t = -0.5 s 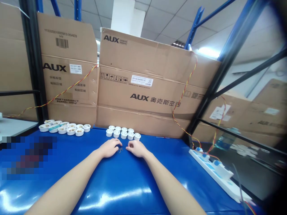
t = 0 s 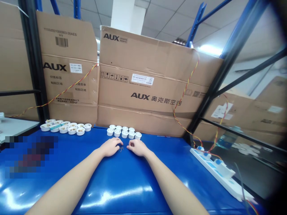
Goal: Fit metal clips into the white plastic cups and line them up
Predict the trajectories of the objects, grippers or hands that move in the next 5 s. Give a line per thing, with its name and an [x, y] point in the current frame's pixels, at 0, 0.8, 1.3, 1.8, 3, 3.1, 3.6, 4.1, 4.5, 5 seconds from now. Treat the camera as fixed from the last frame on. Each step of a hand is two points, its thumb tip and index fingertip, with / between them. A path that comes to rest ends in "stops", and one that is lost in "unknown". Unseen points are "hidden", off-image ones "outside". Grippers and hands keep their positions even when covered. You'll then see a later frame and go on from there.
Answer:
left hand: [118, 147]/[123, 146] [118, 147]/[123, 146] [118, 147]/[124, 146] [115, 144]/[122, 143] [117, 142]/[119, 144] [114, 139]/[116, 139] [118, 148]/[116, 149] [118, 148]/[118, 150] [117, 146]/[116, 149] [121, 141]/[120, 145]
right hand: [128, 147]/[130, 148] [128, 147]/[130, 148] [128, 147]/[130, 148] [128, 147]/[131, 148] [127, 146]/[129, 148] [127, 146]/[129, 148] [127, 146]/[129, 147] [127, 147]/[129, 147] [124, 141]/[124, 142] [120, 142]/[119, 141]

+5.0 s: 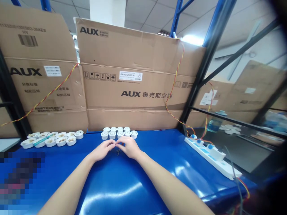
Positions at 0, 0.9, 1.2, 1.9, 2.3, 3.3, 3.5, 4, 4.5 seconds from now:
white plastic cup: [105, 136] [113, 144] [114, 144] [116, 144] [117, 143] [144, 142] [149, 142] stops
white plastic cup: [113, 135] [113, 135] [113, 135] [113, 135] [113, 135] [113, 135] [108, 139] [109, 141] [109, 142]
left hand: [117, 144]/[116, 149] [113, 147]/[116, 140] [114, 148]/[116, 140] [117, 148]/[118, 140] [118, 146]/[119, 139] [112, 143]/[111, 134] [110, 141]/[108, 140] [111, 143]/[111, 138] [110, 144]/[112, 137]
right hand: [116, 146]/[115, 145] [119, 143]/[118, 143] [118, 144]/[117, 144] [118, 145]/[118, 145] [115, 146]/[120, 141] [133, 138]/[135, 135] [122, 150]/[120, 149] [120, 155]/[117, 155] [124, 159]/[123, 159]

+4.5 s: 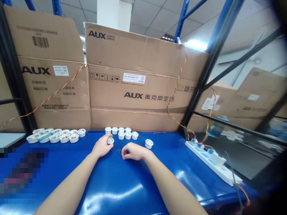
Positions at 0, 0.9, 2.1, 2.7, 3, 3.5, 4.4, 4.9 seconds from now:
white plastic cup: [110, 141] hidden [110, 141] [119, 142] [119, 142] [120, 142] [128, 141] [147, 147]
left hand: [112, 143]/[113, 137] [121, 148]/[123, 147] [112, 144]/[111, 136] [117, 146]/[121, 137] [117, 146]/[122, 137] [119, 145]/[122, 137] [118, 144]/[116, 132] [113, 141]/[113, 132]
right hand: [124, 159]/[124, 159] [127, 148]/[126, 150] [124, 140]/[124, 142] [123, 141]/[122, 143] [123, 141]/[123, 144] [121, 141]/[121, 143] [125, 144]/[125, 137] [139, 142]/[142, 137]

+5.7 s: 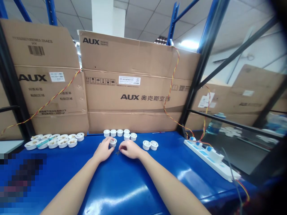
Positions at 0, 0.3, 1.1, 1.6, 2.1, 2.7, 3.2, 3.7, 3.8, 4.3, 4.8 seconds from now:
left hand: [113, 147]/[115, 140] [113, 147]/[115, 141] [114, 147]/[115, 139] [73, 140]/[60, 144] [73, 135]/[64, 136] [111, 146]/[114, 137] [117, 147]/[118, 146] [118, 146]/[119, 138] [116, 147]/[116, 135] [111, 145]/[111, 137] [115, 146]/[116, 138]
right hand: [122, 150]/[119, 151] [123, 153]/[120, 154] [125, 152]/[123, 153] [125, 152]/[124, 153] [125, 152]/[124, 152] [125, 149]/[125, 151] [118, 145]/[118, 148] [118, 143]/[118, 144] [120, 142]/[120, 144] [119, 142]/[119, 144] [117, 143]/[117, 144]

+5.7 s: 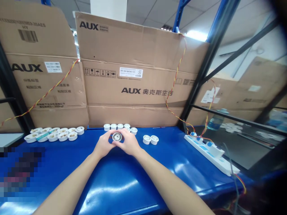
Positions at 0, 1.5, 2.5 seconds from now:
white plastic cup: [117, 137] [141, 136] [141, 136]
white plastic cup: [128, 130] [112, 138] [112, 138]
left hand: [117, 141]/[117, 132] [112, 141]/[112, 138] [113, 142]/[114, 136]
right hand: [114, 142]/[115, 132] [121, 146]/[121, 146] [122, 145]/[122, 147]

